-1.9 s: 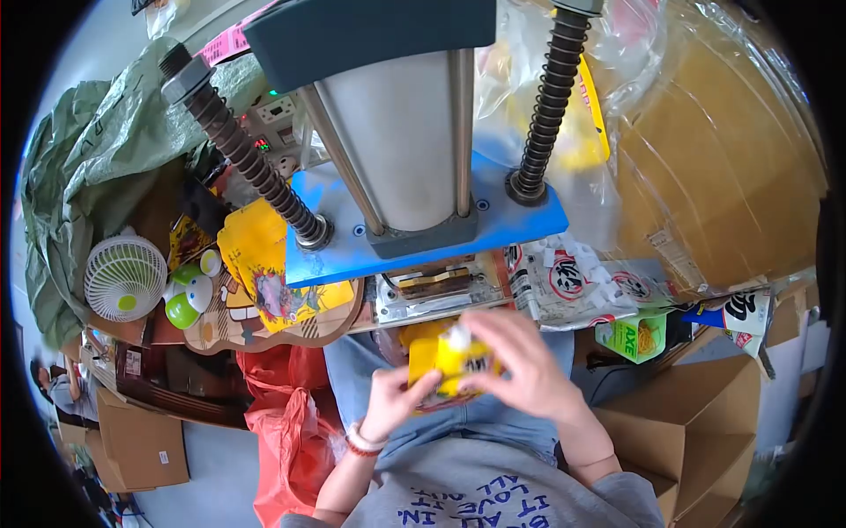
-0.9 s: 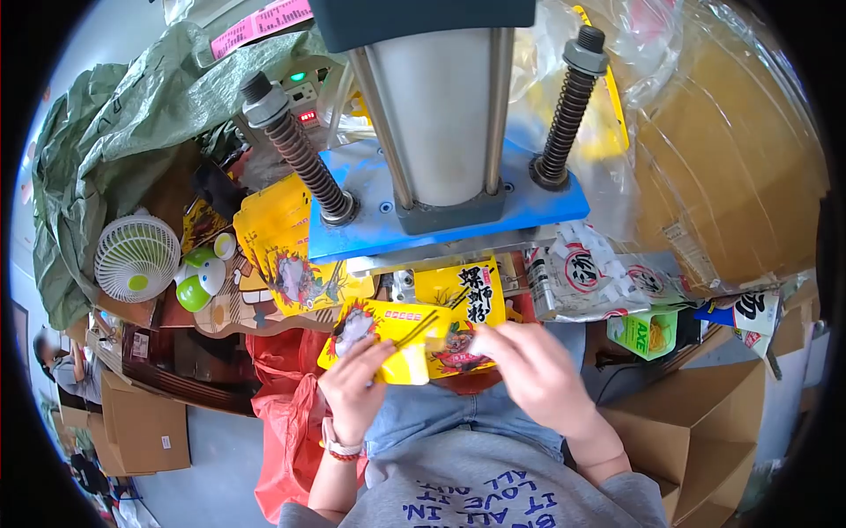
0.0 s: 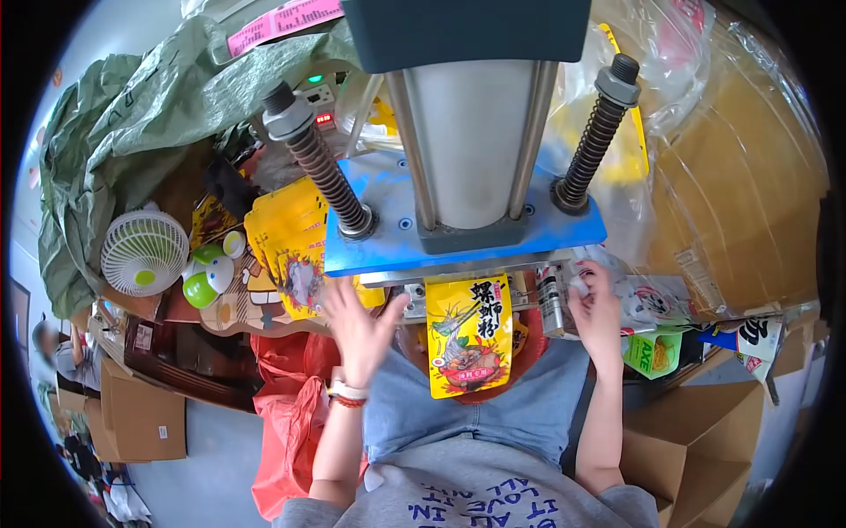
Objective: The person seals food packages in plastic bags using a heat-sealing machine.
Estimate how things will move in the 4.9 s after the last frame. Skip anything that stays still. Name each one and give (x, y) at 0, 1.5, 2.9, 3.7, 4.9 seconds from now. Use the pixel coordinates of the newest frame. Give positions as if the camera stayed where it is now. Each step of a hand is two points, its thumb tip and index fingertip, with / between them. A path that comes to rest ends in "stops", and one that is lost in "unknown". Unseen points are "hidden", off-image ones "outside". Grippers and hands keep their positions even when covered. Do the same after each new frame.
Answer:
yellow printed pouch: hidden hidden (305, 277) (450, 386) (480, 317)
yellow printed pouch: hidden hidden hidden (331, 286) (415, 368)
left hand: (403, 297)/(358, 269) (398, 294)/(388, 285) (407, 294)/(372, 267) (440, 405)/(451, 388) (396, 393)/(415, 378)
right hand: (573, 291)/(579, 273) (572, 276)/(577, 256) (566, 281)/(570, 265) (504, 419)/(483, 407) (479, 409)/(466, 399)

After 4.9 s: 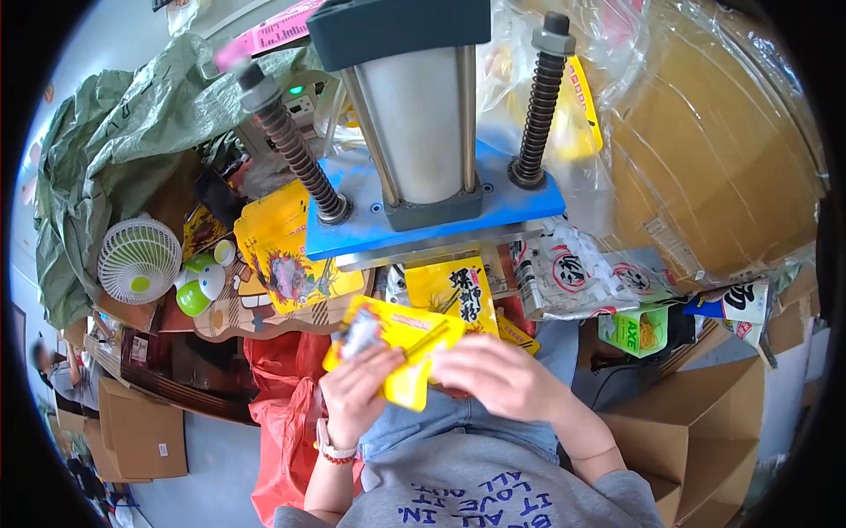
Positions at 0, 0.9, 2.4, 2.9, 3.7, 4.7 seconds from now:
yellow printed pouch: (393, 346) (450, 322) hidden hidden hidden hidden
yellow printed pouch: (304, 277) (296, 274) (449, 319) (449, 319) hidden hidden
yellow printed pouch: hidden hidden (334, 293) (415, 365) (449, 312) hidden
yellow printed pouch: hidden hidden hidden (305, 271) (294, 257) (456, 331)
white plastic spout: hidden hidden (544, 312) (445, 386) hidden hidden
white plastic spout: hidden hidden hidden hidden (565, 281) (454, 283)
left hand: (380, 377)/(396, 359) (362, 309)/(324, 270) (365, 331)/(353, 298) (410, 401)/(423, 380) (355, 288)/(324, 258) (445, 334)/(448, 334)
right hand: (458, 384)/(443, 372) (552, 276)/(555, 256) (532, 328)/(538, 300) (468, 413)/(450, 390) (552, 294)/(558, 269) (506, 314)/(520, 266)

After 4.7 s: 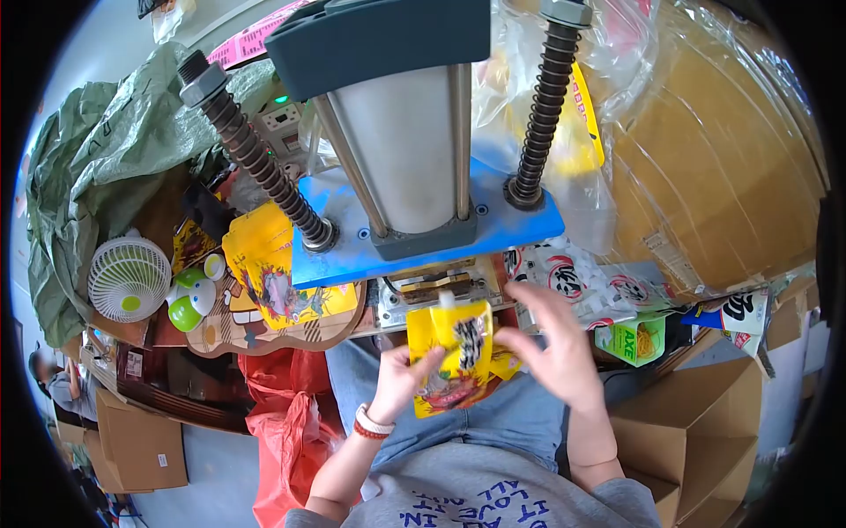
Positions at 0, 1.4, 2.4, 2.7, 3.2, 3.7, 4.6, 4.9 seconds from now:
yellow printed pouch: (299, 290) (447, 381) (443, 344) (443, 344) hidden hidden hidden hidden
yellow printed pouch: hidden (293, 296) (351, 353) (419, 409) (445, 341) (437, 336) hidden hidden
yellow printed pouch: hidden hidden (294, 292) (294, 292) (294, 292) (329, 328) (439, 346) (438, 345)
white plastic spout: hidden hidden (463, 369) (459, 405) hidden hidden hidden hidden
left hand: (439, 352)/(442, 351) (436, 367)/(438, 369) (347, 379)/(354, 356) (409, 417)/(421, 400) (426, 315)/(416, 295) (338, 354)/(337, 339) (425, 307)/(435, 308) (356, 335)/(331, 301)
right hand: (501, 338)/(515, 289) (463, 366)/(473, 317) (468, 385)/(468, 362) (454, 425)/(450, 390) (536, 264)/(532, 252) (541, 329)/(558, 295) (559, 295)/(560, 274) (550, 308)/(566, 269)

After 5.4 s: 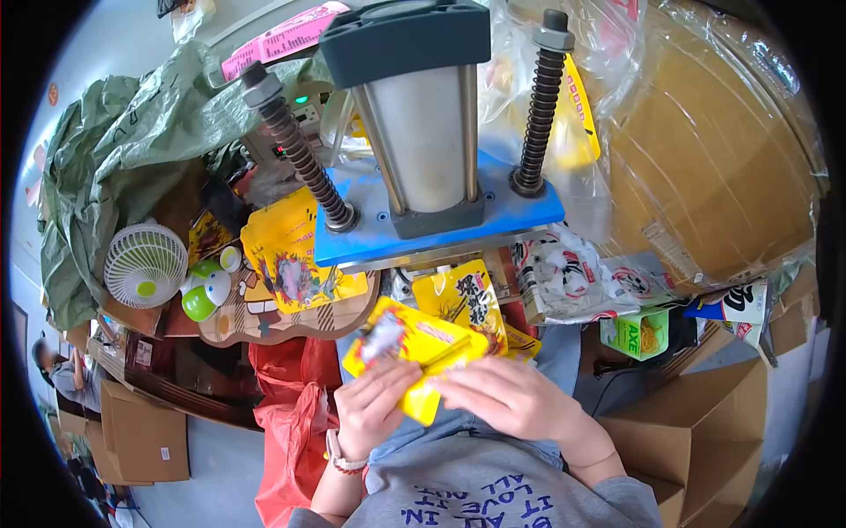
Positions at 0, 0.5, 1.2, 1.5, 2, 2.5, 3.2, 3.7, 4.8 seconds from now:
yellow printed pouch: (412, 354) (451, 317) (455, 314) (455, 314) hidden hidden hidden hidden hidden
yellow printed pouch: (309, 279) (309, 279) (361, 331) (411, 344) (455, 341) (455, 326) (455, 326) hidden hidden
yellow printed pouch: hidden hidden (310, 276) (310, 276) (310, 276) (310, 276) (319, 296) (380, 335) (419, 351)
white plastic spout: (439, 381) (444, 346) (451, 299) (453, 281) hidden hidden hidden hidden hidden
white plastic spout: hidden hidden (584, 299) (479, 349) (451, 279) hidden hidden hidden hidden
left hand: (398, 389)/(412, 371) (435, 299)/(443, 298) (355, 355)/(352, 336) (401, 380)/(418, 360) (443, 319)/(451, 321) (396, 300)/(400, 302) (364, 333)/(342, 295) (373, 373)/(387, 352) (423, 413)/(413, 413)
right hand: (458, 408)/(444, 381) (546, 291)/(557, 269) (577, 310)/(581, 288) (473, 385)/(477, 373) (482, 401)/(484, 361) outside (549, 331)/(552, 311) (476, 370)/(476, 347) (564, 268)/(569, 239)

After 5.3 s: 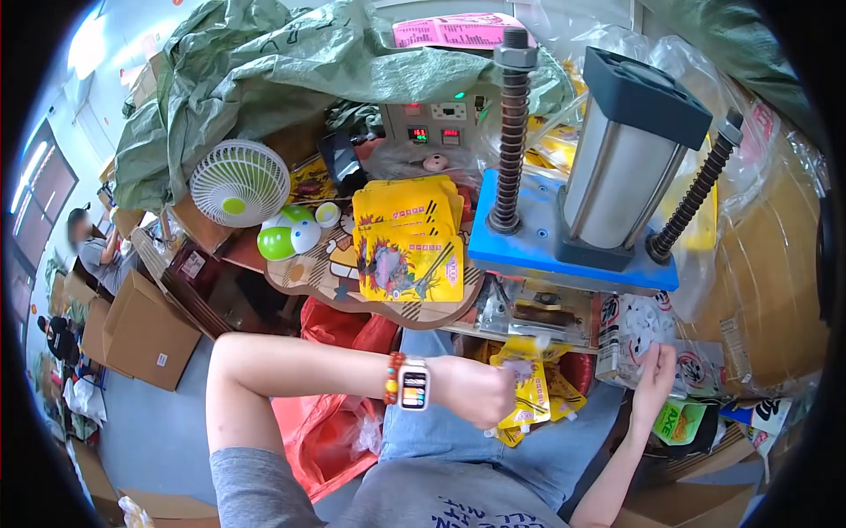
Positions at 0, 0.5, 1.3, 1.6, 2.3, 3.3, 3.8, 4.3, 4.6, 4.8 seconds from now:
yellow printed pouch: (410, 268) (429, 307) (537, 358) (539, 355) (539, 355) hidden hidden hidden hidden hidden
yellow printed pouch: hidden (414, 264) (414, 264) (414, 264) (500, 360) (553, 348) (558, 350) (558, 350) hidden hidden
yellow printed pouch: hidden hidden hidden hidden (433, 267) (433, 267) (446, 308) (545, 379) (546, 348) (541, 353)
white plastic spout: hidden (515, 425) (548, 301) hidden hidden hidden hidden hidden hidden hidden
left hand: (488, 402)/(486, 393) (423, 333)/(441, 314) (530, 337)/(534, 343) (513, 322)/(500, 301) (481, 392)/(505, 381) (535, 315)/(539, 318) (433, 335)/(434, 324) (518, 404)/(524, 392) (534, 331)/(537, 332) (528, 333)/(528, 322)
right hand: (652, 348)/(649, 347) (509, 437)/(515, 415) (632, 352)/(644, 329) (626, 350)/(627, 327) (541, 420)/(544, 400) (618, 347)/(625, 340) (638, 358)/(645, 332) (540, 421)/(575, 392) (640, 348)/(654, 335) (619, 373)/(621, 365)

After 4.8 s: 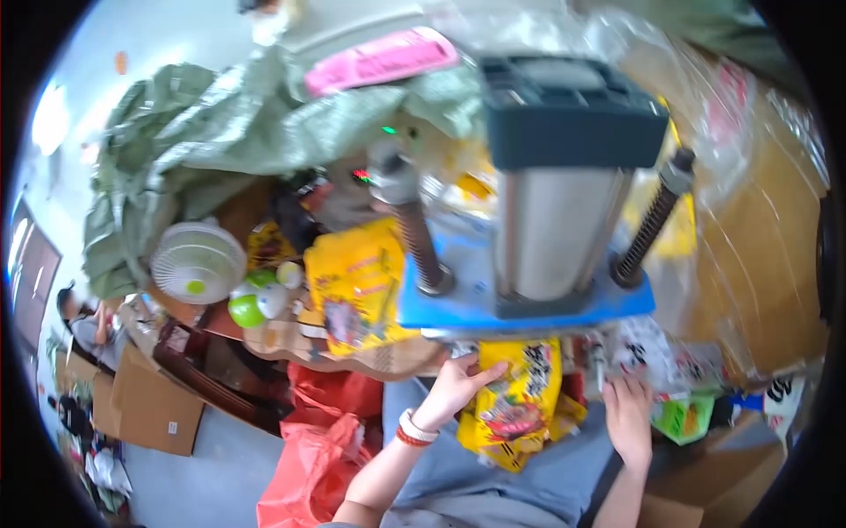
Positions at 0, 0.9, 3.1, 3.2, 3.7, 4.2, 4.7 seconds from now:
yellow printed pouch: (516, 392) (529, 404) hidden hidden hidden hidden hidden
yellow printed pouch: (362, 321) (489, 442) hidden hidden hidden hidden hidden
clear plastic bag of pouches: hidden hidden hidden (501, 409) (522, 416) (518, 423) (510, 407)
left hand: (500, 372)/(500, 358) (490, 440)/(497, 430) unknown
right hand: (608, 391)/(609, 382) (540, 486)/(565, 464) unknown

